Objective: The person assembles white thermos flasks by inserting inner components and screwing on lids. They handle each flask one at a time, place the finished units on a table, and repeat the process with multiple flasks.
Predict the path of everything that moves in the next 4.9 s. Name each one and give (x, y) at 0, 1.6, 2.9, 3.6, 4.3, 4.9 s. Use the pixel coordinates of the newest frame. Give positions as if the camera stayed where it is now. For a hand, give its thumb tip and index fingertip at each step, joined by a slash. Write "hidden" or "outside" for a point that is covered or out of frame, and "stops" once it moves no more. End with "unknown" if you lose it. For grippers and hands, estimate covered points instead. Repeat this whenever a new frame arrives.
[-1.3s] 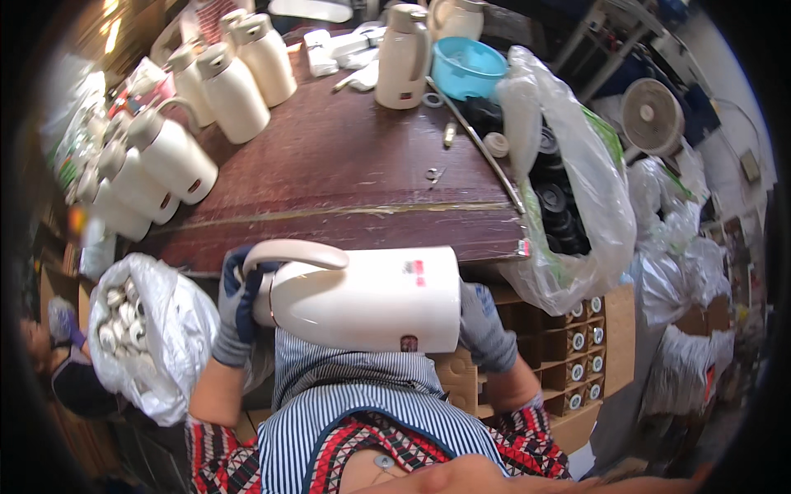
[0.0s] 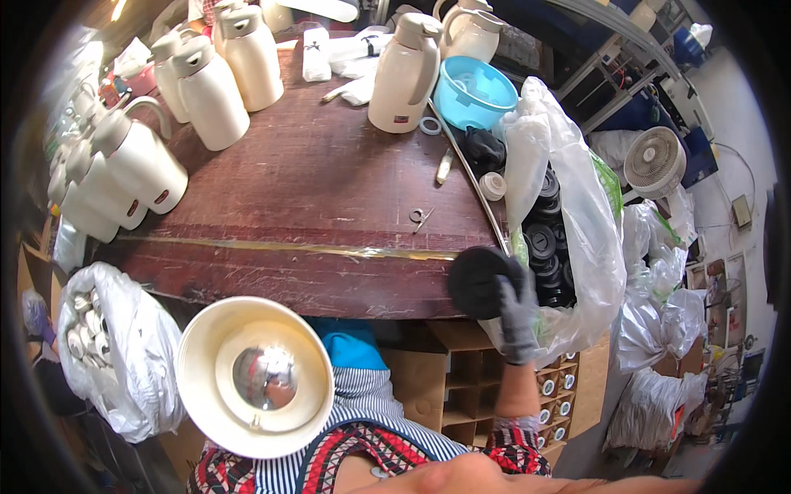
white thermos flask: (256, 377) (252, 363) (276, 352) (287, 381) (286, 333) (284, 338)
black round base cap: (480, 282) (284, 372) hidden (400, 384) (340, 296) (343, 310)
small metal T-shaped key: (420, 219) (420, 219) (420, 219) (420, 219) (372, 258) (319, 302)
left hand: (259, 342)/(267, 342) (215, 315)/(222, 312) (220, 392)/(209, 377) (200, 340)/(203, 325) (219, 334)/(224, 325) (215, 330)/(221, 325)
right hand: (502, 277)/(516, 258) (309, 438)/(269, 348) (382, 350)/(376, 277) (410, 381)/(399, 300) (398, 272)/(415, 233) (334, 311)/(326, 297)

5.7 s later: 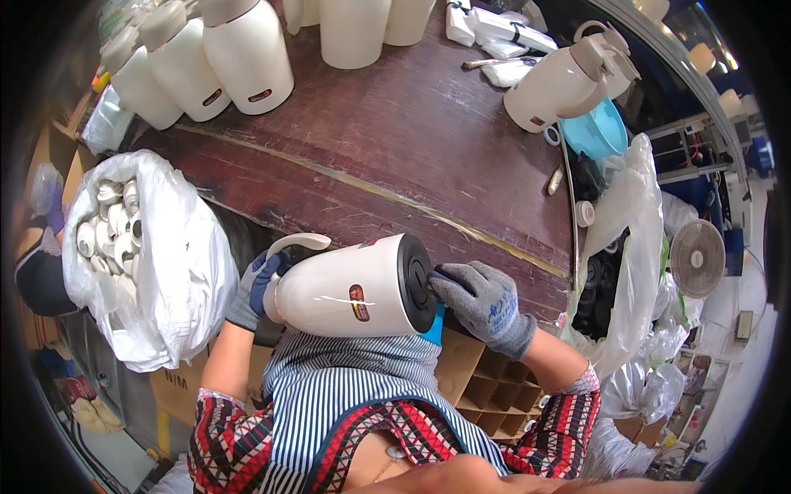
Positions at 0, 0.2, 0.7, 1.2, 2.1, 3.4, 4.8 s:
white thermos flask: (346, 290) (348, 288) (341, 304) (345, 294) (357, 299) (373, 325) (372, 342)
black round base cap: (417, 283) (421, 281) (405, 308) (408, 289) hidden hidden hidden
small metal T-shaped key: (431, 283) (438, 279) (458, 256) (476, 234) stops
left hand: (279, 254)/(289, 251) (276, 254)/(284, 250) (285, 255)/(296, 258) (286, 257)/(297, 261) (250, 277)/(249, 256) (309, 273)/(312, 261) (315, 285)/(317, 285)
right hand: (443, 295)/(434, 276) (437, 280)/(438, 279) (434, 326)/(419, 311) (455, 283)/(451, 245) (475, 353)/(485, 277) (462, 332)/(463, 285) (444, 362)/(446, 318)

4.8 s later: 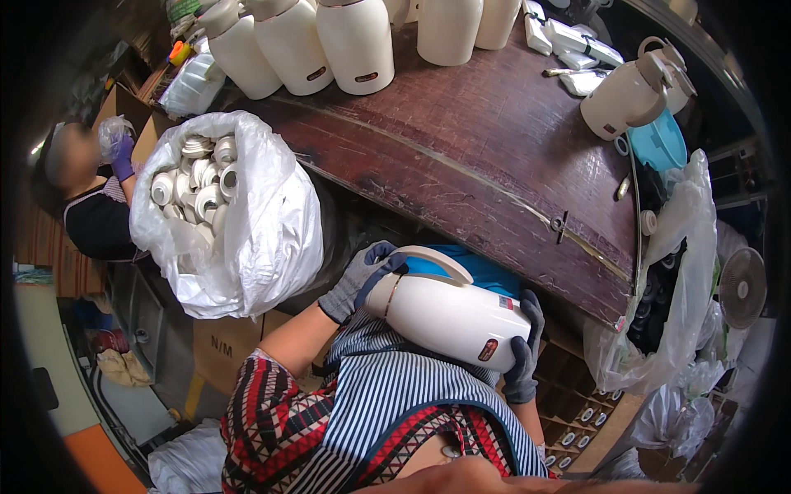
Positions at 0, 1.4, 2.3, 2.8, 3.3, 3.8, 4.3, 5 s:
white thermos flask: (451, 317) (454, 337) (443, 349) (446, 347) (443, 349) (444, 349) (452, 323) (460, 316)
left hand: (403, 257)/(402, 260) (434, 241)/(456, 269) (394, 290)/(403, 300) (394, 296)/(412, 291) (416, 259)/(431, 293) (403, 268)/(416, 304) (390, 240)/(400, 257) (392, 229)/(418, 242)
right hand: (518, 340)/(523, 302) (498, 350)/(500, 331) (479, 347)/(475, 320) (481, 342)/(478, 325) (476, 334)/(469, 322) (476, 332)/(467, 320) (497, 314)/(497, 294) (509, 341)/(515, 319)

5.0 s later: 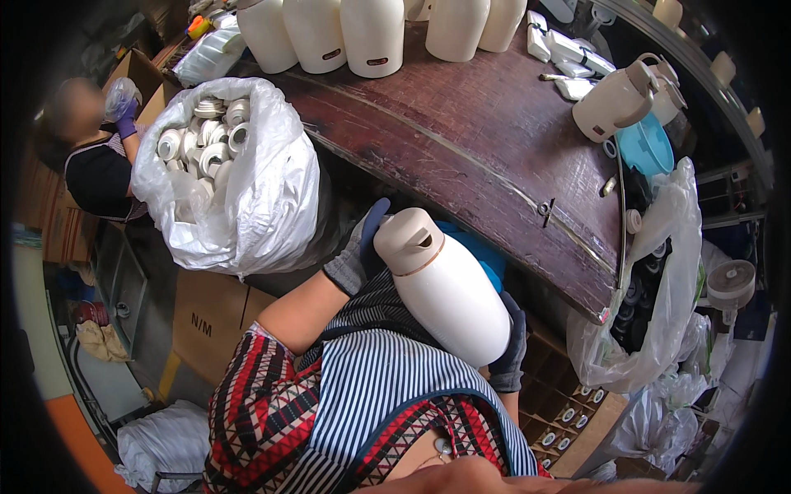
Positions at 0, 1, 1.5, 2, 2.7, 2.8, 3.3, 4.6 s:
white thermos flask: (447, 290) (426, 297) (434, 302) (420, 299) (431, 271) (433, 266) (428, 266) (321, 51)
black round base cap: hidden hidden hidden (456, 318) (492, 284) (498, 279) (496, 281) hidden
small metal T-shaped key: (545, 211) (545, 211) (545, 211) (545, 211) (515, 272) (516, 264) (515, 256) (558, 219)
left hand: (387, 202)/(411, 216) (375, 234)/(384, 232) (379, 243)/(383, 243) (371, 227)/(393, 234) (358, 215)/(372, 224) (358, 212)/(371, 222) (354, 213)/(360, 223) (369, 78)/(376, 70)
right hand: (495, 318)/(502, 298) (504, 316)/(509, 282) (528, 298)/(505, 277) (550, 234)/(557, 227) (517, 276)/(522, 250) (514, 277)/(517, 249) (508, 269)/(513, 255) (534, 240)/(547, 220)

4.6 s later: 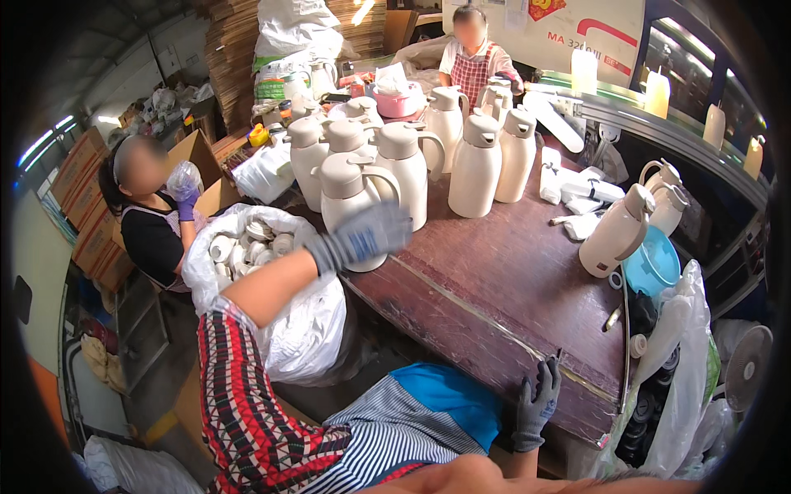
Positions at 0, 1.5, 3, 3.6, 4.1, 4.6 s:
white thermos flask: (476, 170) (428, 265) (450, 387) (450, 387) (436, 415) (439, 429)
silver glass liner: hidden hidden outside (552, 448) (511, 477) (501, 462)
left hand: (389, 237)/(396, 231) (404, 198)/(418, 168) outside/(628, 459) (516, 479)/(565, 398) (423, 360)/(432, 345) (413, 381)/(421, 363)
right hand: (529, 380)/(541, 361) outside outside/(662, 475) (538, 476)/(551, 446) outside/(531, 484) (505, 471)/(521, 447)

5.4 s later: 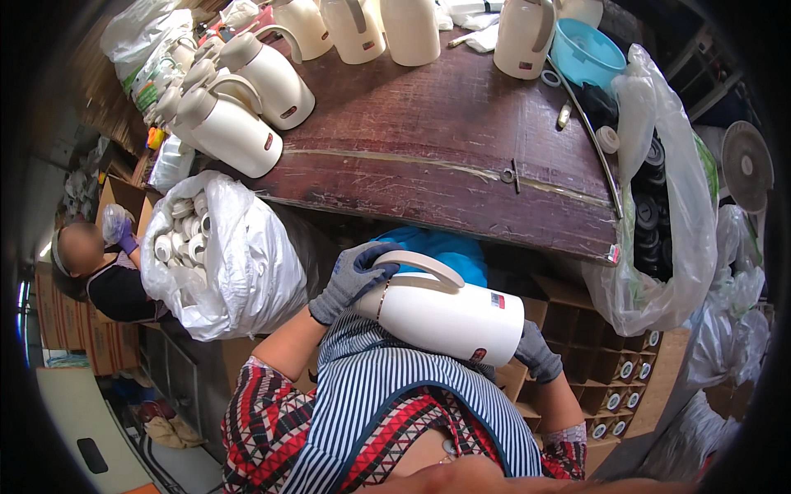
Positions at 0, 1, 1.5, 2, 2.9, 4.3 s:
white thermos flask: (445, 317) (326, 242) (300, 274) (335, 292) (358, 326) (434, 321)
silver glass liner: hidden (328, 243) (250, 284) (318, 293) (360, 334) (442, 327)
black round base cap: hidden hidden (644, 214) (471, 222) (407, 226) (420, 216)
left hand: (394, 267)/(396, 248) (357, 227)/(368, 227) (363, 220)/(370, 222) (382, 243)/(390, 241) (389, 270)/(401, 269) (399, 245)/(403, 241)
right hand: (490, 339)/(493, 314) (404, 294)/(400, 237) (629, 219)/(639, 217) (488, 262)/(481, 254) (420, 252)/(399, 214) (425, 233)/(425, 211)

